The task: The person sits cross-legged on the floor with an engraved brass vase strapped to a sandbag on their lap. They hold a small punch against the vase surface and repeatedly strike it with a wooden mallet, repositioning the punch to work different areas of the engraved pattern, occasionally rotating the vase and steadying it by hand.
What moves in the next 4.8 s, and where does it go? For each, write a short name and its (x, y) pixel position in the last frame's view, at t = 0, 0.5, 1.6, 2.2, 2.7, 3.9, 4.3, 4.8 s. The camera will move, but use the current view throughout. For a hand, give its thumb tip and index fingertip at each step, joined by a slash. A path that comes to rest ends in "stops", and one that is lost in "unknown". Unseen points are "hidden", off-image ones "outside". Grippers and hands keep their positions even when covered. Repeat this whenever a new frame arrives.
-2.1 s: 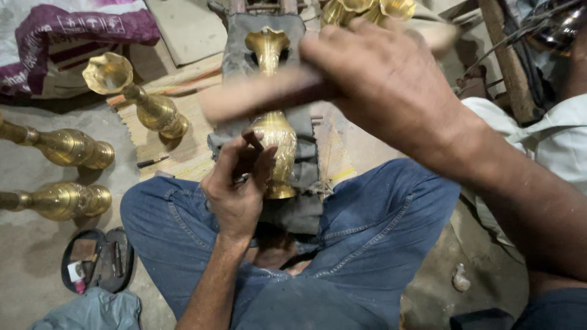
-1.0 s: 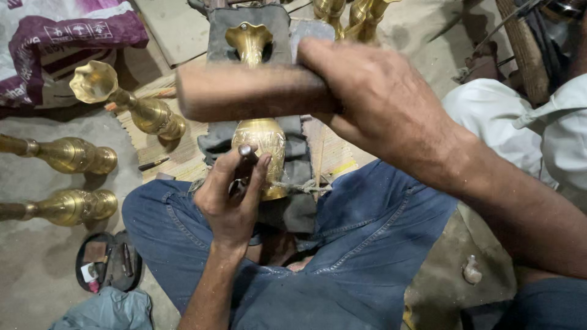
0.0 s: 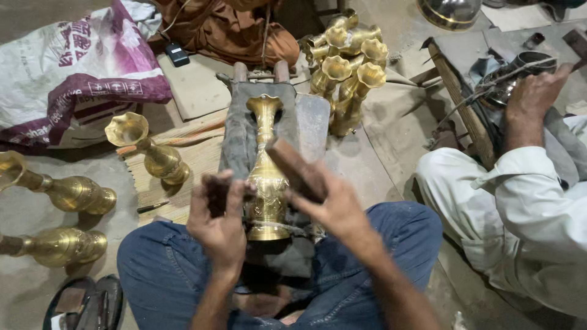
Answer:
wooden mallet stick: (307, 179) (277, 199) (340, 178) (348, 181) (343, 182) (350, 182) (342, 183) (343, 179)
small metal punch: (231, 188) (227, 147) (288, 181) (286, 187) (290, 185) (287, 187) (281, 190) (277, 192)
left hand: (239, 185)/(232, 174) (225, 144)/(226, 140) (288, 196)/(292, 172) (290, 198)/(293, 176) (290, 196)/(293, 174) (283, 201)/(288, 180) (280, 202)/(286, 182) (274, 204)/(279, 184)
right hand: (287, 200)/(305, 166) (261, 215)/(284, 186) (336, 201)/(344, 169) (351, 185)/(356, 173) (351, 188)/(350, 173) (350, 188)/(356, 175) (352, 190)/(350, 172) (345, 186)/(349, 173)

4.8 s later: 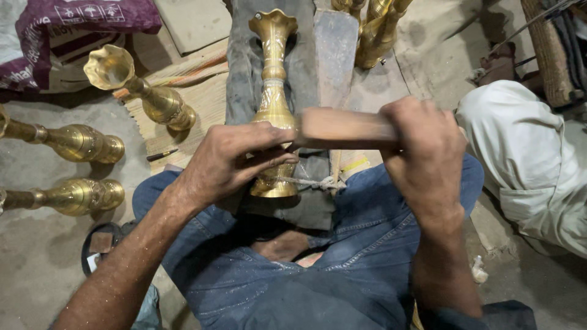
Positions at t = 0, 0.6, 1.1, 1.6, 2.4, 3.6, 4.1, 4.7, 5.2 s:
wooden mallet stick: (376, 130) (377, 115) (370, 110) (332, 87) (402, 74) (389, 40) (375, 39) (371, 28) (352, 54)
small metal punch: (291, 148) (290, 146) (204, 142) (234, 81) (309, 88) (298, 90) (292, 90) (282, 84) (282, 82)
left hand: (288, 163)/(293, 138) (284, 164)/(288, 139) (218, 142)/(211, 124) (248, 100)/(242, 84) (309, 106)/(316, 84) (300, 105)/(298, 81) (293, 106)/(289, 81) (286, 101)/(281, 76) (286, 98)/(282, 73)
right hand: (379, 139)/(386, 122) (361, 131)/(374, 118) (340, 132)/(358, 112) (313, 112)/(331, 92) (371, 94)/(391, 87) (360, 76)/(368, 57) (354, 76)/(362, 68) (345, 62)/(355, 52) (359, 70)/(362, 53)

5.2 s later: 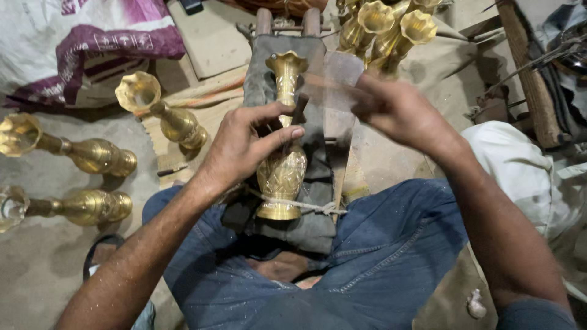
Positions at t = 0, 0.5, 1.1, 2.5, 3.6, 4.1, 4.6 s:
wooden mallet stick: (358, 94) (357, 92) (358, 85) (346, 105) (349, 106) (350, 89) (330, 87)
small metal punch: (296, 117) (293, 119) (290, 122) (282, 138) (281, 138) (279, 139) (248, 154)
left hand: (300, 132)/(296, 110) (293, 136)/(290, 113) (290, 141)/(287, 116) (281, 151)/(279, 130) (282, 154)/(282, 133) (282, 157)/(278, 134) (259, 160)/(252, 146)
right hand: (363, 108)/(367, 93) (356, 109)/(360, 88) (360, 102)/(365, 78) (360, 110)/(356, 93) (357, 113)/(363, 94) (360, 110)/(361, 93) (335, 103)/(335, 80)

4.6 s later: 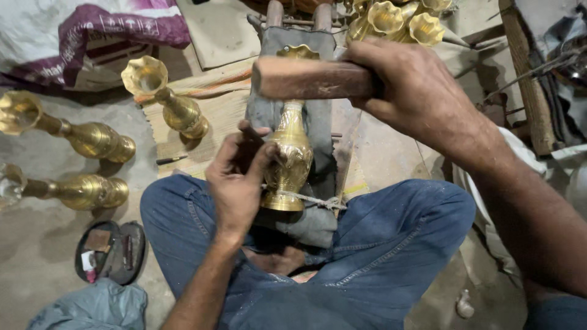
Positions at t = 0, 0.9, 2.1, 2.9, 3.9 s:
wooden mallet stick: (349, 80) (338, 65) (370, 91) (363, 109) (416, 129)
small metal punch: (260, 143) (265, 144) (279, 148) (288, 154) (289, 193)
left hand: (272, 149)/(265, 135) (276, 154)/(268, 138) (294, 157)/(281, 146) (305, 161)/(291, 154) (308, 175)/(293, 162)
right hand: (352, 96)/(355, 73) (327, 69)/(326, 53) (363, 96)/(361, 75) (387, 106)/(377, 86) (389, 121)/(395, 112)

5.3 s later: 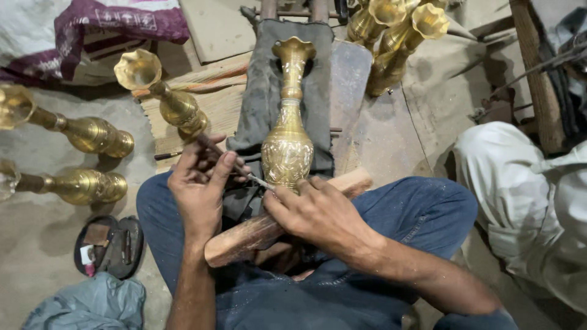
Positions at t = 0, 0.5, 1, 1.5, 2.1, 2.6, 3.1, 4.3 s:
wooden mallet stick: (289, 218) (340, 108) (360, 82) (344, 78) (368, 106) (366, 97) (345, 102) (393, 118)
small metal punch: (225, 158) (267, 145) (272, 146) (276, 144) (276, 160) (278, 151) (280, 154) (271, 186)
left hand: (231, 154)/(223, 137) (277, 157)/(270, 131) (282, 158)/(273, 134) (284, 159)/(275, 134) (286, 164)/(277, 142) (291, 159)/(278, 143) (292, 162)/(277, 148) (296, 172)/(282, 160)
right hand: (285, 219)/(274, 200) (345, 120)/(339, 92) (343, 91)/(353, 69) (346, 104)/(357, 73) (361, 96)/(358, 84) (356, 96)/(365, 81) (354, 118)/(364, 94) (376, 110)/(376, 100)

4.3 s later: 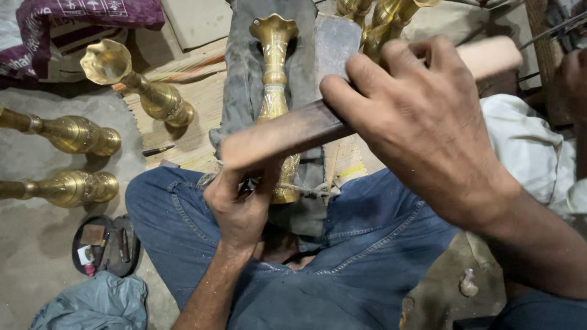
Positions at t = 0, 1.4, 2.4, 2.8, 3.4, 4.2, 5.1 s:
wooden mallet stick: (371, 103) (361, 68) (288, 21) (299, 38) (347, 31) (357, 9) (349, 12)
small metal punch: (249, 183) (286, 64) (246, 132) (245, 139) (264, 135) (256, 128) (264, 109)
left hand: (276, 166)/(259, 154) (289, 85)/(284, 67) (256, 126)/(248, 123) (258, 128)/(244, 123) (261, 132)/(250, 127) (269, 116)/(253, 112) (273, 110)/(260, 98)
right hand: (352, 95)/(350, 84) (352, 88)/(364, 65) (280, 17)/outside (284, 46)/(275, 18) (311, 52)/(292, 21) (338, 9)/outside (336, 16)/outside

